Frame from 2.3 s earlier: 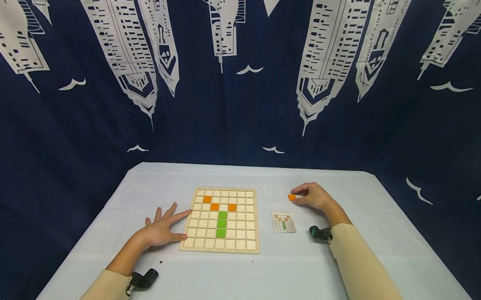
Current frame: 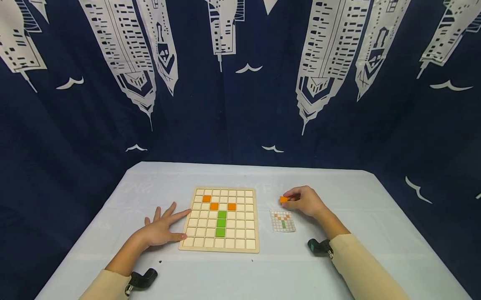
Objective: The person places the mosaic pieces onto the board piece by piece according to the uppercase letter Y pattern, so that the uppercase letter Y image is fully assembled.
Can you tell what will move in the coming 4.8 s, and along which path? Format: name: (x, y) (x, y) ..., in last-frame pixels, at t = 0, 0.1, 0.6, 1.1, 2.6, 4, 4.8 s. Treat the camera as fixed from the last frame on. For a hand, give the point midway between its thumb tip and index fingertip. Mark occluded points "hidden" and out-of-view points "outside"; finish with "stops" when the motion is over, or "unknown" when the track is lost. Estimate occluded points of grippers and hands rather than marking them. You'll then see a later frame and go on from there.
orange square mosaic tile: (283, 200) (280, 201) (272, 201) (263, 202) (241, 200) stops
right hand: (288, 201) (286, 202) (277, 204) (268, 204) (246, 201) stops

